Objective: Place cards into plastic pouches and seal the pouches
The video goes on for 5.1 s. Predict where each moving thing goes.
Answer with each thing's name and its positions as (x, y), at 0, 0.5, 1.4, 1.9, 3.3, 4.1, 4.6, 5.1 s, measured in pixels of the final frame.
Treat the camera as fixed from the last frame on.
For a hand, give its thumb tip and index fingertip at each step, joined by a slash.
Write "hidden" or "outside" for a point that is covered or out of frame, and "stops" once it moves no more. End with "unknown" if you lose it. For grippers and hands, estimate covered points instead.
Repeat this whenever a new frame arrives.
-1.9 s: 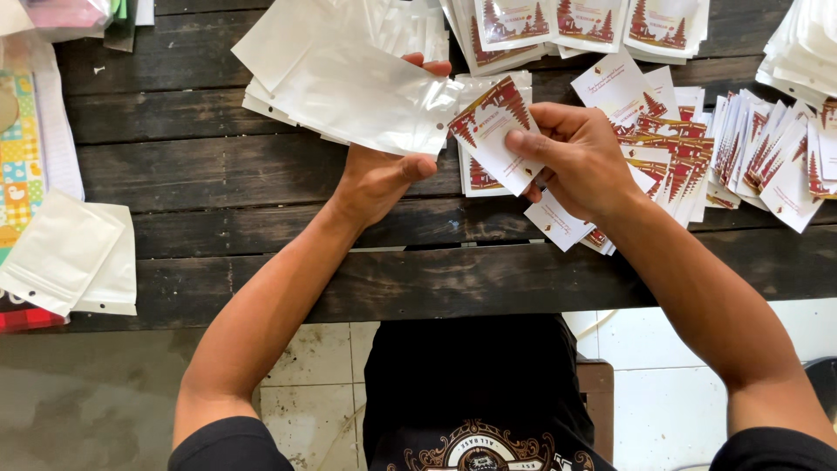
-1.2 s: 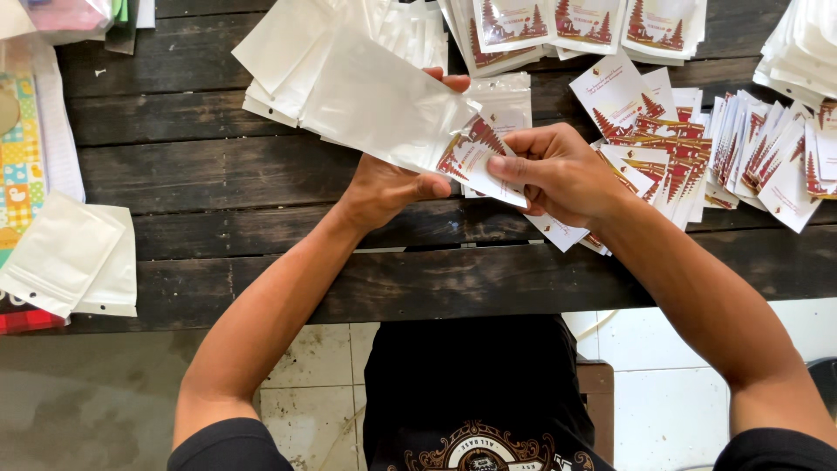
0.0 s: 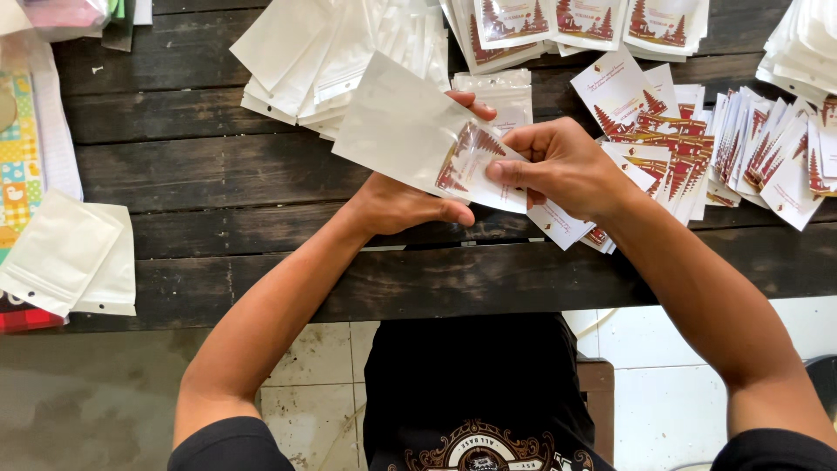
clear-front white zip pouch: (408, 128) (395, 118) (424, 146) (432, 151) (460, 184) (441, 172) (450, 125) (468, 115)
white card with red temple print: (487, 169) (474, 142) (487, 152) (475, 159) (450, 185) (427, 167) (441, 116) (468, 103)
left hand: (465, 217)/(470, 98) (465, 200)/(444, 78) (459, 210)/(462, 79) (467, 217)/(474, 97) (492, 238)/(508, 156) (472, 237)/(496, 138) (473, 218)/(490, 158) (469, 173)/(459, 196)
right hand: (484, 171)/(492, 185) (497, 157)/(484, 164) (497, 156)/(494, 159) (493, 165)/(489, 159) (466, 200)/(469, 179) (482, 182)/(479, 181) (498, 150)/(490, 146) (471, 179)/(478, 203)

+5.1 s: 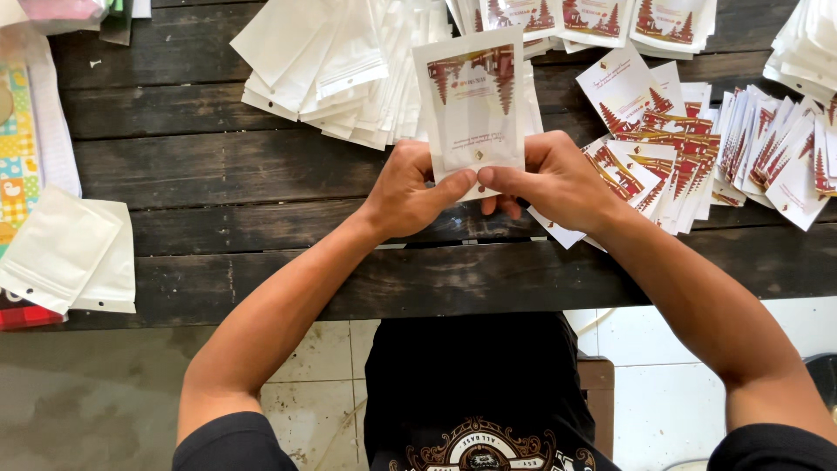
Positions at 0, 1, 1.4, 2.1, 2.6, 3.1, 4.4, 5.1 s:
clear-front white zip pouch: (473, 113) (481, 107) (482, 101) (552, 41) (505, 158) (510, 114) (499, 147) (499, 147)
white card with red temple print: (473, 101) (478, 99) (479, 93) (543, 32) (498, 170) (504, 128) (490, 170) (490, 170)
clear-front white zip pouch: (349, 38) (349, 38) (349, 38) (349, 38) (349, 38) (349, 38) (500, 58) (469, 79)
left hand: (474, 171)/(463, 195) (465, 165)/(452, 185) (465, 160)/(447, 183) (433, 118)/(438, 132) (467, 155)/(472, 131) (454, 133)/(451, 116) (449, 130)/(444, 122) (473, 148)/(463, 168)
right hand: (476, 177)/(483, 201) (488, 170)/(494, 194) (495, 165)/(501, 191) (597, 65)/(620, 57) (528, 113)/(523, 86) (541, 85)/(551, 42) (491, 144)/(482, 115) (478, 152)/(489, 170)

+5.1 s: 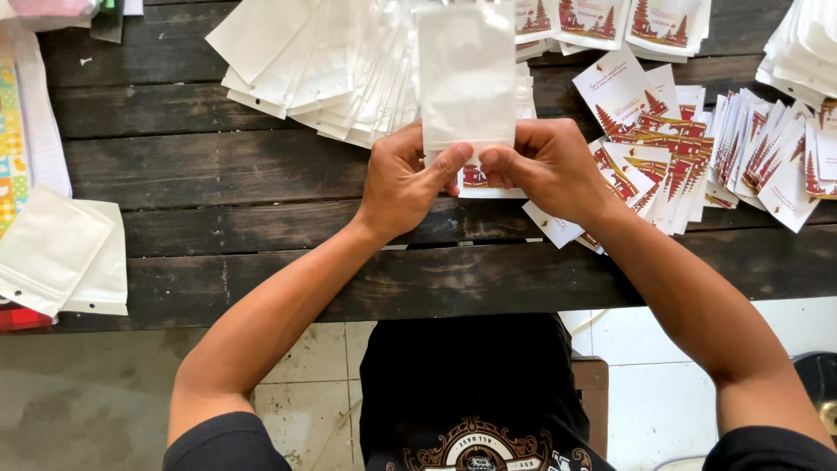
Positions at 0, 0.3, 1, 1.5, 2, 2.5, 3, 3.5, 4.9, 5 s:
clear-front white zip pouch: (467, 81) (462, 73) (469, 115) (473, 109) (454, 94) (454, 93) (470, 107) (434, 148) (418, 138) (414, 133)
left hand: (470, 150)/(460, 170) (465, 144)/(459, 173) (487, 172)/(440, 148) (471, 160)/(458, 164) (479, 162)/(462, 168) (485, 176)/(459, 186) (487, 184)/(466, 138) (488, 219)/(480, 101) (468, 201)/(464, 91) (464, 196)/(463, 88)
right hand: (475, 154)/(486, 172) (465, 162)/(468, 143) (484, 155)/(484, 153) (485, 154)/(484, 147) (492, 152)/(487, 160) (494, 128)/(494, 145) (520, 122)/(505, 129) (482, 164)/(490, 176) (506, 158)/(500, 159) (546, 126)/(552, 99)

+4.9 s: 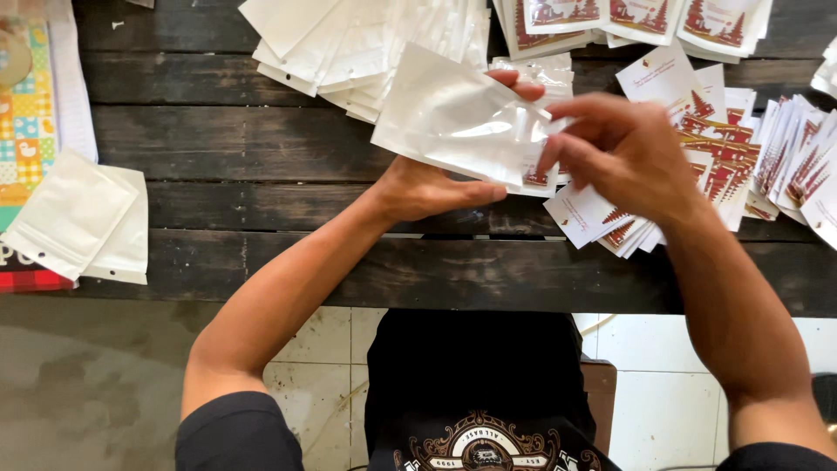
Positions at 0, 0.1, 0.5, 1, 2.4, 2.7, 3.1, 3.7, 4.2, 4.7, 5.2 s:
clear-front white zip pouch: (460, 120) (457, 115) (462, 111) (463, 112) (443, 96) (441, 99) (438, 96) (435, 98) (437, 98) (442, 99) (448, 104)
white card with red temple print: (663, 84) (663, 84) (671, 84) (676, 83) (567, 107) (565, 113) (559, 127) (555, 117) (556, 112) (544, 118) (536, 123)
left hand: (505, 190)/(512, 74) (502, 185)/(511, 71) (505, 184)/(515, 74) (503, 186)/(517, 73) (499, 167)/(491, 49) (502, 163)/(483, 40) (495, 159)/(478, 35) (497, 163)/(483, 42) (496, 160)/(479, 38) (499, 167)/(482, 40) (503, 172)/(493, 49)
right hand: (544, 149)/(536, 150) (586, 118)/(595, 90) (613, 122)/(676, 52) (625, 118)/(700, 48) (590, 123)/(571, 99) (584, 128)/(569, 123) (578, 139)/(595, 148) (577, 131)/(579, 134) (579, 126)/(563, 118) (566, 136)/(559, 135) (558, 141)/(555, 147)

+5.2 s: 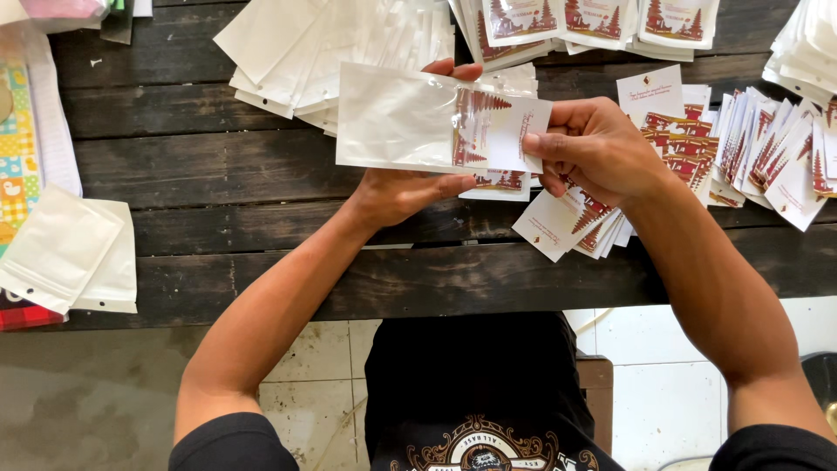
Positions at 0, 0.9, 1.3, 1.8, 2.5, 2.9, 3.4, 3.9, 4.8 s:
clear-front white zip pouch: (415, 119) (433, 131) (442, 142) (475, 128) (480, 140) (491, 149) (495, 153) (499, 159) (483, 133)
white card with red temple print: (502, 131) (479, 142) (485, 151) (507, 134) (499, 143) (493, 150) (489, 153) (485, 159) (468, 133)
left hand: (472, 180)/(453, 65) (487, 193)/(475, 78) (490, 206)/(486, 89) (456, 186)/(427, 41) (474, 185)/(431, 67) (481, 195)/(437, 74) (488, 199)/(445, 78) (493, 203)/(459, 87) (470, 177)/(428, 59)
right hand: (526, 146)/(525, 151) (500, 156)/(494, 156) (505, 157)/(500, 157) (530, 138)/(518, 123) (516, 147)/(508, 136) (514, 157)/(498, 134) (503, 162)/(491, 128) (504, 170)/(500, 162) (534, 135)/(519, 125)

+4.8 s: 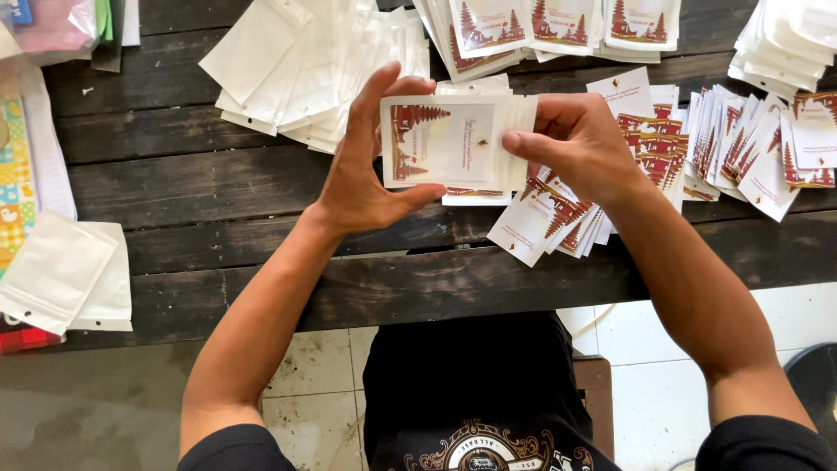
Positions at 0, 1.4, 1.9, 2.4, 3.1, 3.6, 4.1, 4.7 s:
clear-front white zip pouch: (458, 143) (468, 107) (472, 164) (478, 159) (487, 131) stops
white card with red temple print: (443, 143) (467, 96) (478, 152) (488, 167) (487, 141) stops
white card with red temple print: (624, 105) (624, 105) (624, 105) (624, 105) (624, 105) (612, 109) (596, 88) (584, 95)
left hand: (445, 185)/(394, 77) (442, 161)/(423, 187) (427, 189)/(434, 203) (424, 141)/(422, 132) (445, 175)/(444, 174) (346, 101)/(322, 68) (334, 89)/(331, 92) (342, 102)/(351, 86)
right hand: (506, 142)/(492, 133) (463, 172)/(462, 170) (556, 89)/(553, 60) (540, 167)/(524, 164) (535, 145)/(552, 155) (604, 101)/(621, 71) (631, 52)/(638, 52) (614, 62)/(622, 64)

